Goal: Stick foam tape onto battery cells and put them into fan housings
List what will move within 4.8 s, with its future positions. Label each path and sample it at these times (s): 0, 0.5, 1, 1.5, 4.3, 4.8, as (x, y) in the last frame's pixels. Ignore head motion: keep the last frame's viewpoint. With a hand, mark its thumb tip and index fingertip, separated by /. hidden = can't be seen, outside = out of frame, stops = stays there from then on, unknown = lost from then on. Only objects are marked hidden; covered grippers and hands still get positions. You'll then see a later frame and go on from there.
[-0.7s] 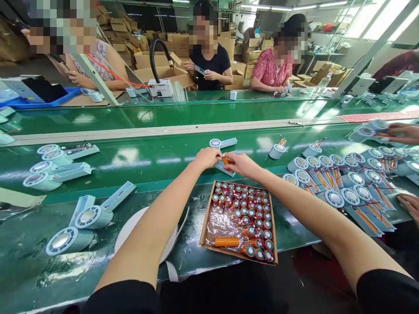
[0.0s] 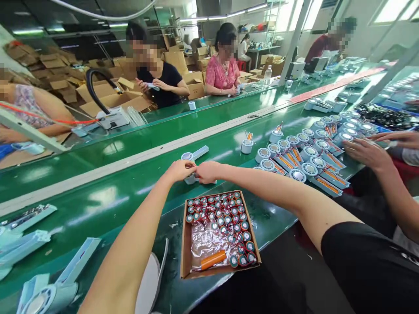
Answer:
white foam tape roll: (148, 283) (148, 283) (130, 308) outside (151, 312) (151, 312)
orange battery cell: (213, 259) (213, 259) (213, 259) (214, 262) (207, 176) (200, 173)
light blue fan housing: (194, 177) (215, 168) (265, 285) stops
light blue fan housing: (194, 155) (191, 165) (170, 215) (170, 215) (187, 191) (193, 183)
left hand: (208, 163)/(204, 158) (185, 178)/(181, 171) (153, 310)/(146, 267) outside/(121, 310) (179, 193)/(189, 188) (192, 184)/(192, 183)
right hand: (201, 181)/(200, 179) (221, 157)/(232, 157) (238, 183)/(238, 179) (215, 256)/(218, 257) (207, 180)/(210, 162) (200, 179)/(196, 172)

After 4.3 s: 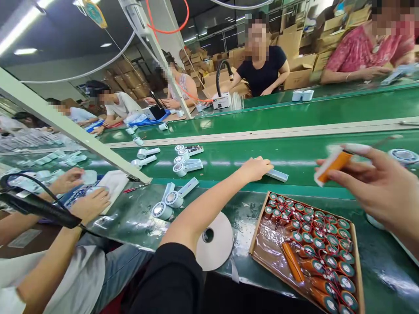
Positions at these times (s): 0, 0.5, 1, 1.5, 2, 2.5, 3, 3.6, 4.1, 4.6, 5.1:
white foam tape roll: (211, 237) (211, 237) (211, 237) (211, 237) (211, 243) (189, 228) (240, 263) (227, 261) (228, 256) (238, 270) (214, 232)
orange battery cell: (334, 167) (296, 162) (318, 166) (353, 173) (407, 182) stops
orange battery cell: (292, 262) (292, 262) (292, 262) (292, 262) (292, 262) (292, 262) (289, 264) (285, 267) outside outside outside
light blue fan housing: (272, 173) (280, 169) (283, 179) (318, 178) (386, 178) stops
left hand: (259, 171)/(269, 171) (274, 170)/(274, 169) (283, 169)/(281, 172) (260, 212)/(260, 199) (209, 290)/(212, 254) (207, 267)/(193, 240) outside/(233, 280) (217, 306)/(223, 274) (226, 290)/(234, 276) outside/(249, 283) (219, 218)/(218, 206)
right hand: (327, 172)/(336, 153) (289, 168)/(288, 160) unknown

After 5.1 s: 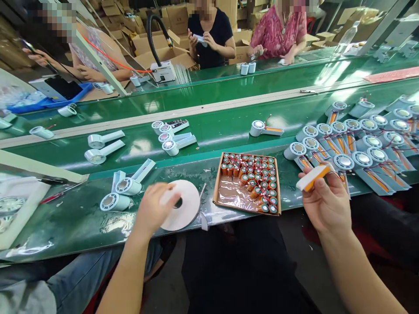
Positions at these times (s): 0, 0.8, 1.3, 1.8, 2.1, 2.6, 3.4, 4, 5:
white foam tape roll: (178, 204) (182, 200) (182, 200) (182, 200) (182, 200) (179, 200) (175, 200) (195, 200) (199, 202)
orange battery cell: (314, 178) (243, 123) (228, 136) (229, 135) (271, 126) stops
orange battery cell: hidden hidden hidden hidden hidden hidden (253, 197) (239, 195) (239, 195)
light blue fan housing: (178, 144) (218, 136) (224, 137) (226, 136) (263, 128) stops
left hand: (181, 191)/(179, 182) (218, 143)/(218, 143) (221, 132)/(220, 133) (224, 130)/(223, 128) (217, 148)/(218, 135) (182, 220)/(183, 205) (185, 219)/(179, 201) (205, 225)/(195, 204) (204, 225)/(203, 208)
right hand: (317, 174)/(320, 163) (242, 129)/(243, 115) (231, 141)/(226, 136) (229, 141)/(228, 137) (230, 169)/(230, 164) (250, 189)/(247, 183) (260, 182)/(263, 182) (246, 183)/(243, 181) (249, 201)/(249, 190)

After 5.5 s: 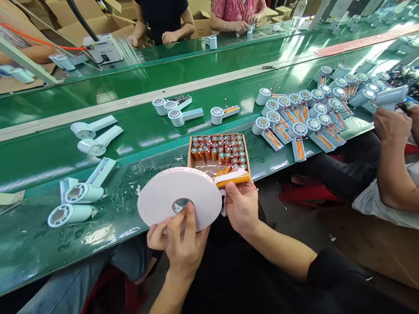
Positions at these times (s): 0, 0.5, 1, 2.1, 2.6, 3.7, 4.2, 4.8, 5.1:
white foam tape roll: (179, 201) (160, 198) (136, 194) (136, 194) (136, 194) hidden (153, 193) (170, 199) (139, 196)
orange battery cell: (232, 180) (288, 142) (270, 132) (201, 116) (200, 109) (218, 108) stops
orange battery cell: (212, 180) (212, 180) (212, 180) (212, 180) (212, 180) (212, 180) (206, 182) (216, 178) (305, 126)
light blue fan housing: (183, 116) (183, 116) (190, 117) (198, 121) (194, 113) (211, 112) stops
right hand: (228, 179)/(230, 169) (289, 144)/(295, 134) (269, 139)/(280, 123) (203, 125)/(203, 122) (205, 113)/(204, 110) (202, 246)/(210, 246) (210, 179)/(209, 182) (213, 176)/(218, 166) (302, 131)/(308, 125)

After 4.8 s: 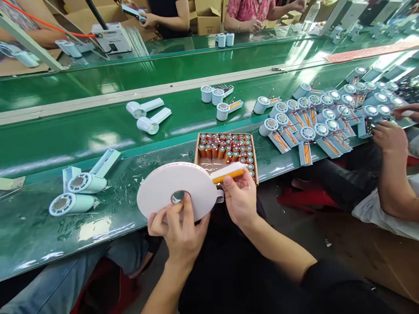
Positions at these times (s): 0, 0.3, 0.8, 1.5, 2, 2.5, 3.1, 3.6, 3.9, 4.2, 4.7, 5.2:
white foam tape roll: (177, 194) (144, 188) (155, 181) (155, 181) (155, 181) (155, 181) (147, 180) (123, 184) (140, 193) (105, 191) (156, 194) (193, 196)
orange battery cell: (228, 174) (321, 129) (286, 152) (210, 108) (204, 117) (242, 94) stops
orange battery cell: (228, 175) (228, 175) (228, 175) (228, 175) (228, 175) (230, 182) (235, 195) (230, 247) (245, 225) (254, 212) (262, 213) (264, 198)
light blue fan housing: (153, 122) (153, 122) (171, 123) (201, 117) (200, 117) (235, 104) stops
left hand: (204, 212)/(189, 195) (168, 201)/(152, 183) (173, 125)/(170, 119) (197, 120)/(197, 121) (201, 109)/(196, 111) (181, 149)/(179, 145) (176, 203)/(154, 185) (172, 202)/(141, 188) (184, 205)/(154, 195) (173, 198)/(135, 192) unknown
right hand: (223, 172)/(228, 164) (317, 133)/(324, 127) (285, 148)/(293, 139) (208, 114)/(204, 105) (207, 125)/(205, 121) (227, 178)/(226, 180) (244, 183)/(232, 180) (215, 240)/(211, 233) (241, 224)/(234, 220) (253, 210)/(249, 203) (258, 217)/(255, 206) (268, 204)/(260, 195)

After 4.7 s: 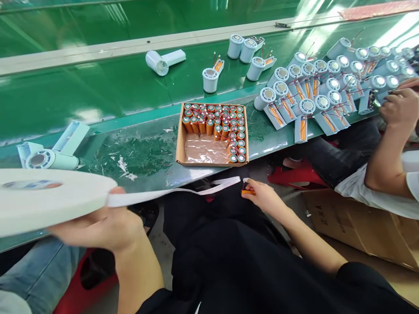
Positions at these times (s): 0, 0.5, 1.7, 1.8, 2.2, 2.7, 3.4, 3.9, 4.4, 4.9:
white foam tape roll: (123, 175) (171, 177) (126, 172) (129, 169) (120, 168) (120, 168) (120, 168) (120, 168) (128, 175) (81, 157)
orange battery cell: (248, 192) (249, 177) (354, 106) (322, 119) (304, 109) (292, 71) (187, 77) (181, 73) (185, 60) (185, 60)
light blue fan housing: (164, 61) (164, 61) (164, 61) (164, 61) (178, 52) (169, 79) (178, 85) (176, 78) (176, 68) (176, 68)
right hand: (244, 195)/(242, 185) (253, 183)/(246, 174) (340, 114)/(363, 102) (319, 122)/(336, 110) (296, 119)/(317, 105) (283, 94)/(307, 66) (190, 87)/(188, 79) (188, 83)/(181, 79) (273, 161)/(269, 157) (193, 225)/(201, 223)

